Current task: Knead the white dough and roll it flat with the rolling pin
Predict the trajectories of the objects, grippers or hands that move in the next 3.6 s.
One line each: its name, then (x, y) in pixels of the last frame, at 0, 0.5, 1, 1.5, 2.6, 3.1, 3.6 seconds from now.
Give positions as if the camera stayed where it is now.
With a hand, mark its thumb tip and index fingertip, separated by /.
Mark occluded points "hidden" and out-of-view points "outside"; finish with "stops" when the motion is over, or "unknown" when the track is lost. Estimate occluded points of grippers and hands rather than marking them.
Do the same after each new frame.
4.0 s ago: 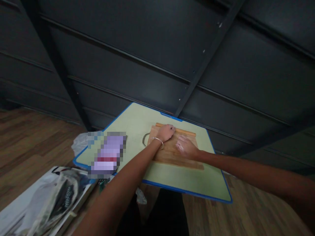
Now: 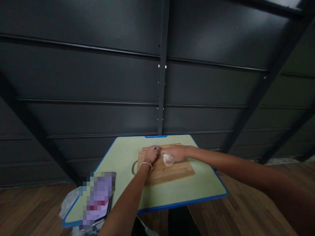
white dough ball: (168, 159) (169, 161) (170, 164) (172, 167) (167, 167) (174, 163) (174, 166)
right hand: (167, 161)/(164, 158) (167, 161)/(164, 159) (164, 159)/(165, 162) (171, 162)/(168, 164) (162, 176)/(159, 163) (175, 173)/(170, 160) (172, 163)/(172, 161)

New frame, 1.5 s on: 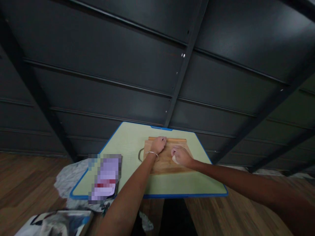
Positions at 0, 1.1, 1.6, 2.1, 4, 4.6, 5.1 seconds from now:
white dough ball: (175, 159) (171, 159) (179, 156) (178, 159) (177, 161) (181, 163) (177, 159)
right hand: (175, 155)/(172, 157) (165, 167)/(163, 154) (178, 165)/(175, 153) (177, 156)/(176, 154) (172, 161)/(173, 155) (178, 165)/(179, 155) (175, 157)/(174, 155)

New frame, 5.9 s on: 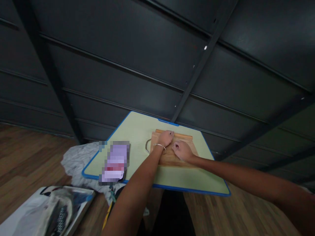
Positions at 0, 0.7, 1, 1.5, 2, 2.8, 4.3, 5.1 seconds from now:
white dough ball: hidden hidden (175, 151) (184, 150) (186, 154) hidden (185, 150) (182, 151)
right hand: (174, 146)/(174, 151) (167, 145)/(166, 144) (172, 155)/(172, 151) (182, 145)/(183, 144) (186, 152)/(186, 150) (177, 157)/(179, 157) (183, 148)/(183, 152) (179, 148)/(178, 151)

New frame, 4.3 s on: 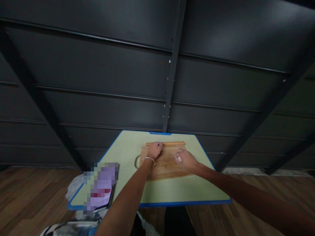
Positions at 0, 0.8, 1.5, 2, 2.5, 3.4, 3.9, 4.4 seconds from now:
white dough ball: (179, 159) (174, 161) hidden hidden (171, 150) (168, 152) (159, 148) (160, 150)
left hand: (162, 143)/(160, 150) (163, 144)/(163, 151) (165, 144)/(166, 151) (163, 141)/(163, 151) (168, 137)/(174, 143) (165, 137)/(170, 147) (157, 131)/(160, 143) (156, 135)/(160, 132)
right hand: (176, 157)/(176, 161) (171, 158)/(170, 162) (166, 152)/(168, 159) unknown

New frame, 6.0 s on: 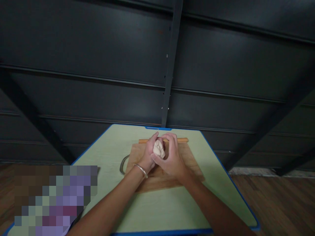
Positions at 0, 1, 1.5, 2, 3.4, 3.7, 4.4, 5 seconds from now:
white dough ball: (159, 149) (160, 147) (157, 144) (157, 142) (159, 148) (157, 143) (157, 146) (157, 147)
left hand: (161, 134)/(159, 140) (158, 128)/(160, 138) (154, 130)/(164, 135) (149, 130)/(156, 133) (156, 132)/(157, 138) unknown
right hand: (152, 154)/(159, 139) (156, 151)/(157, 156) (153, 157)/(158, 155) (149, 148)/(157, 137) (153, 158)/(155, 139) (150, 154)/(159, 132) (150, 155)/(155, 146) (150, 156)/(156, 139)

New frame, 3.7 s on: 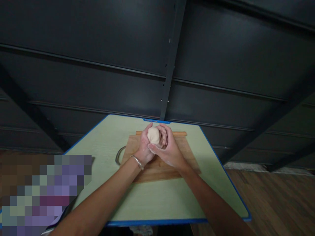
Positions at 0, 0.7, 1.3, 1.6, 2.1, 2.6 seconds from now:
right hand: (146, 147)/(157, 124) (146, 147)/(152, 138) (146, 148)/(153, 132) (144, 151)/(154, 123) (152, 140)/(157, 123) (160, 135)/(157, 125)

